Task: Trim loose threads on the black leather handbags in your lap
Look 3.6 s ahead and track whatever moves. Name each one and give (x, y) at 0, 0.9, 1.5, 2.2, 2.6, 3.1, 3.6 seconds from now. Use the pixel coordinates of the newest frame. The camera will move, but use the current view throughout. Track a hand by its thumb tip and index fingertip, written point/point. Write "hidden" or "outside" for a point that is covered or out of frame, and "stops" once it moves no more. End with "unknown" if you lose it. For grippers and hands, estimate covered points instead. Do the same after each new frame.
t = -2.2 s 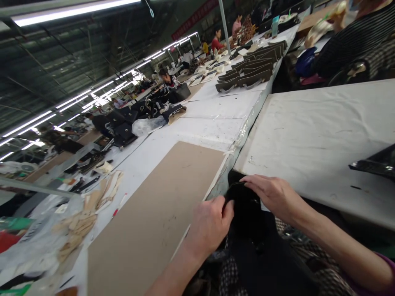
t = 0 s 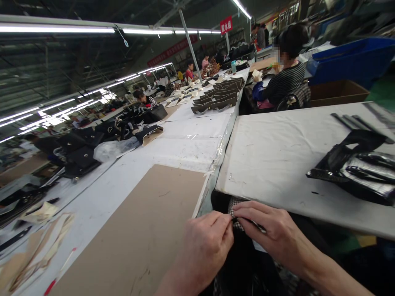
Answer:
black leather handbag: (248, 265) (258, 259) (262, 259) (255, 266) (260, 271) (254, 267) (254, 273)
left hand: (228, 223)/(234, 229) (228, 213)/(233, 213) (234, 213)/(236, 209) (228, 218)/(239, 214) (227, 232)/(233, 216) (238, 220)/(243, 218) (237, 215)/(241, 222)
right hand: (243, 220)/(232, 218) (258, 222)/(249, 210) (261, 217)/(253, 210) (258, 225)/(248, 215) (263, 227)/(250, 217) (253, 226)/(239, 211) (253, 225)/(240, 217)

